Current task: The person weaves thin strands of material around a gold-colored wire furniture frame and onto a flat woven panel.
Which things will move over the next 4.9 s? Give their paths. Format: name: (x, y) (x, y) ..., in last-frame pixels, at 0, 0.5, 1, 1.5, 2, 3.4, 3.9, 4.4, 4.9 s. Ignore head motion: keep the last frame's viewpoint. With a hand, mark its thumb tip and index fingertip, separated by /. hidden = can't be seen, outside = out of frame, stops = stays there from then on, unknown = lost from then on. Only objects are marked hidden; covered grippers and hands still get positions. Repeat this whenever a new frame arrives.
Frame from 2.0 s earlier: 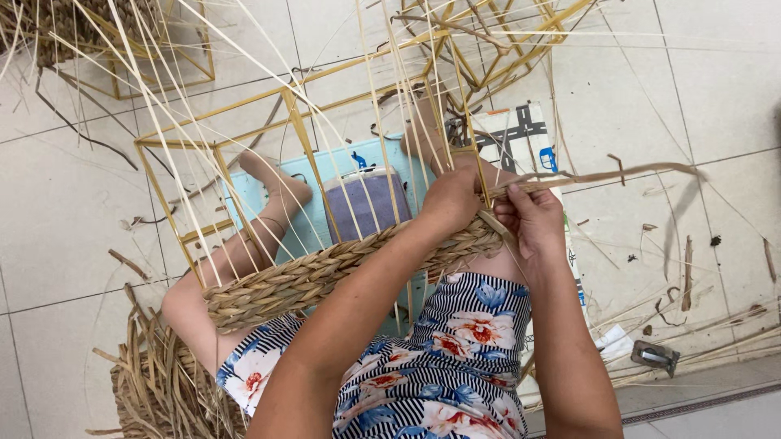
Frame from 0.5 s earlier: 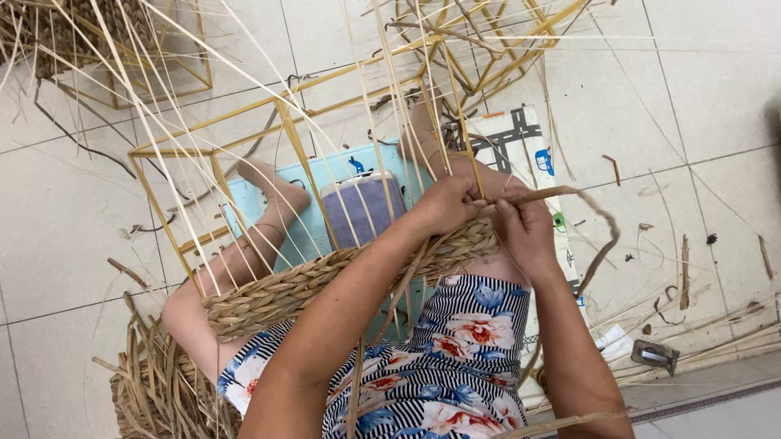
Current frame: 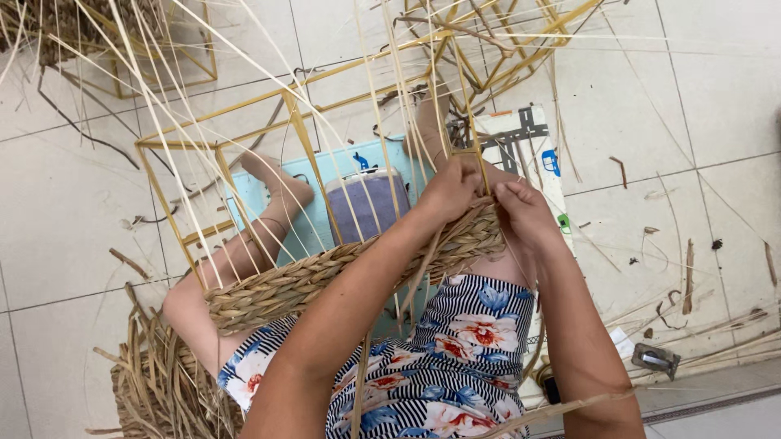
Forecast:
gold wire frame with woven panel: (332, 202) (328, 202) (328, 202) (323, 197) (320, 201) (318, 197) stops
long brown weaving strands: (430, 254) (526, 131) (363, 191) (485, 133) (536, 253) (451, 216) (381, 187) (316, 240) (288, 215)
left hand: (482, 181)/(471, 179) (460, 195)/(459, 189) (268, 197)/(258, 184) (441, 283)/(439, 272) (460, 195)/(457, 197) (443, 201)/(446, 181) (373, 197)/(354, 158) (413, 238)/(410, 224) (393, 219)/(394, 214)
right hand: (496, 189)/(489, 191) (488, 210)/(484, 194) (478, 207)/(479, 197) (477, 197)/(479, 191) (478, 207)/(474, 199) (461, 209)/(460, 203) (448, 203)/(446, 200) (447, 194)/(443, 191) (429, 211)/(436, 197)

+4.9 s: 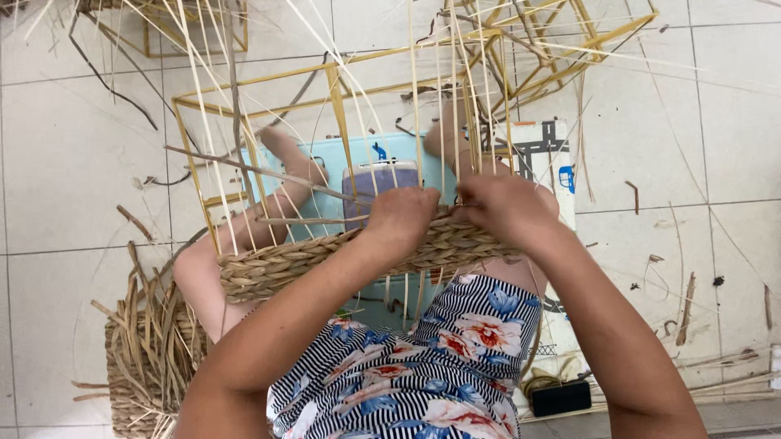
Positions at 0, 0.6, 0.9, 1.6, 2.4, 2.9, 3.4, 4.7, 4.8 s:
long brown weaving strands: (323, 190) (385, 150) (399, 152) (373, 259) (440, 237) (425, 217) (371, 133) (313, 230) (306, 224)
left hand: (424, 209)/(426, 205) (432, 300)/(433, 292) (441, 208)/(449, 204) (453, 182)/(448, 185) (422, 219)/(423, 209) (413, 216)/(413, 212) (429, 221)/(430, 214) (392, 224)/(396, 215) (389, 209)/(384, 206)
right hand: (463, 205)/(471, 193) (464, 207)/(472, 204) (469, 212)/(473, 207) (475, 219)/(470, 211) (462, 196)/(462, 196) (458, 195)/(467, 190) (453, 202)/(458, 198) (444, 199)/(440, 192) (443, 199)/(446, 191)

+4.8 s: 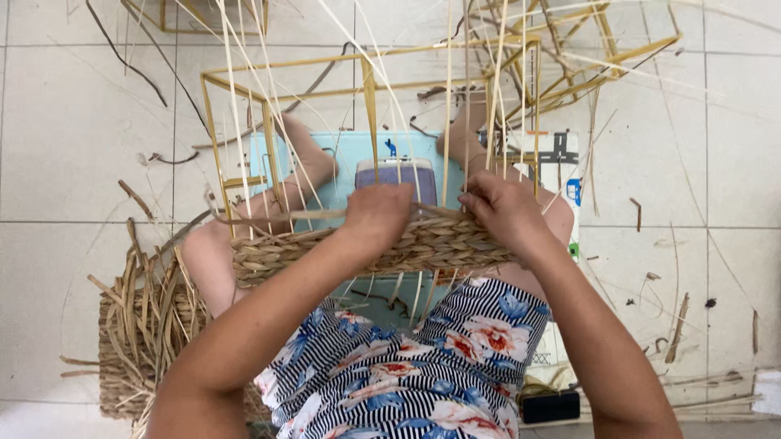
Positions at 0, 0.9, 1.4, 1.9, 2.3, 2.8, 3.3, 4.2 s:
gold wire frame with woven panel: (372, 162) (379, 163) (378, 165) (390, 148) (395, 146) (376, 143) (381, 144) (371, 156)
long brown weaving strands: (323, 215) (403, 203) (415, 226) (356, 237) (356, 237) (356, 237) (356, 237) hidden
bunch of dried straw strands: hidden hidden hidden hidden hidden hidden (202, 315) (341, 274)
left hand: (406, 207)/(401, 203) (433, 212)/(439, 218) (382, 236)/(387, 226) (120, 324)/(127, 325) (206, 300)/(207, 311) (244, 299)/(220, 296) (221, 311)/(209, 301) (290, 377)/(312, 350)
right hand: (463, 201)/(465, 193) (452, 209)/(451, 201) (456, 199)/(450, 190) (496, 175)/(498, 170) (502, 171)/(498, 164) (481, 175)/(479, 177) (479, 181)/(478, 183) (341, 251)/(332, 239)

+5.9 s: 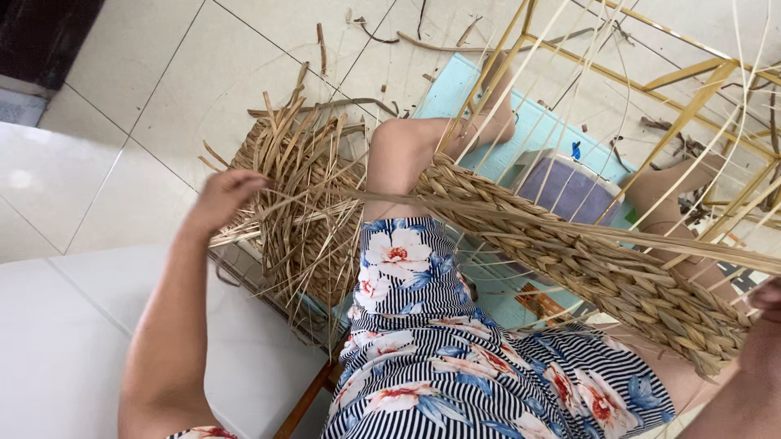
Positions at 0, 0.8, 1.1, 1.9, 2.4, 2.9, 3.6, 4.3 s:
gold wire frame with woven panel: (635, 165) (621, 178) (597, 175) (596, 184) stops
bunch of dried straw strands: (525, 222) (620, 254) (622, 253) (623, 270) (495, 234) (618, 257) (628, 210) (561, 196)
left hand: (265, 185)/(271, 188) (608, 242)/(618, 241) (610, 238)/(606, 239) (600, 270)/(604, 264) (596, 264)/(605, 254) (600, 234)/(596, 233) (623, 249)/(629, 239) (560, 258)/(573, 248)
right hand: outside/(776, 285) (708, 271)/(706, 263) (643, 267)/(650, 264) (640, 261)/(641, 263) (642, 258)/(645, 263) (645, 259)/(647, 262) (620, 266)/(625, 263) (620, 244)/(616, 236)

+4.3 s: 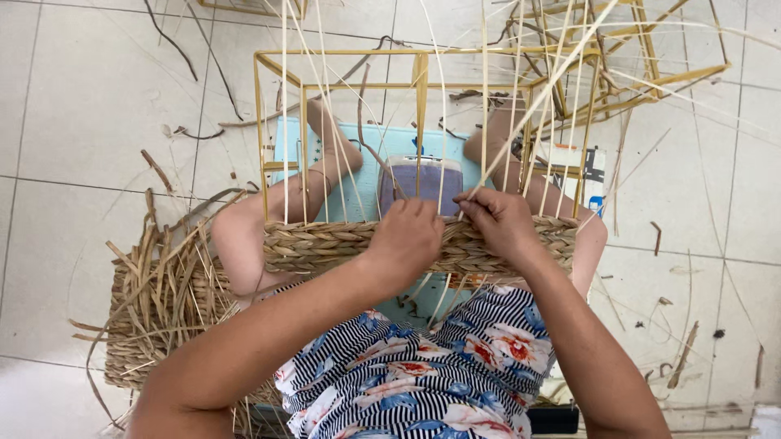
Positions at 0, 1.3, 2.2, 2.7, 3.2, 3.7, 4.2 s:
bunch of dried straw strands: (397, 189) (379, 158) (415, 275) (415, 217) (384, 203) (414, 188) (430, 155)
left hand: (422, 241)/(427, 228) (422, 219)/(429, 204) (441, 241)/(419, 222) (391, 217)/(397, 210) (389, 260)/(386, 242) (414, 207)/(415, 204) (419, 188)/(422, 168)
right hand: (463, 205)/(458, 199) (451, 219)/(456, 216) (445, 207)/(442, 201) (445, 205)/(448, 200) (426, 215)/(432, 209) (427, 214)/(434, 198) (428, 206)/(427, 199)

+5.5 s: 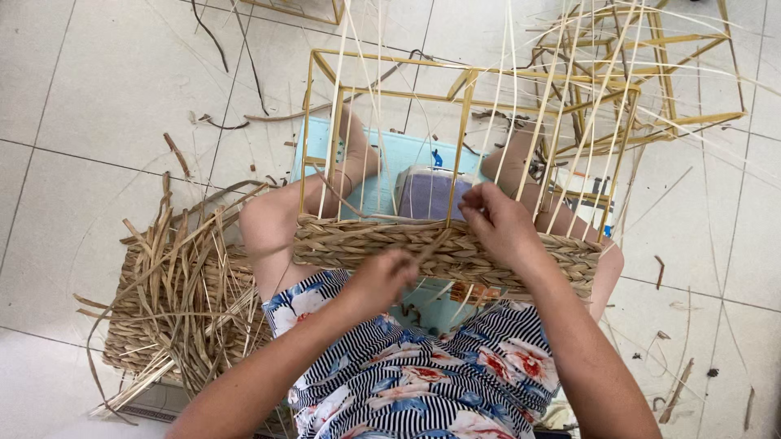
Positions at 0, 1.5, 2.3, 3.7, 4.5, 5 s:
bunch of dried straw strands: (427, 250) (411, 115) (413, 232) (401, 229) (396, 218) (368, 174)
left hand: (414, 263)/(413, 262) (400, 206)/(417, 157) (390, 235)/(397, 226) (402, 226)/(399, 199) (387, 216)/(383, 211) (397, 202)/(397, 195)
right hand: (465, 207)/(465, 196) (430, 225)/(426, 215) (432, 210)/(428, 211) (417, 233)/(412, 221) (401, 224)/(408, 211) (408, 223)/(410, 215)

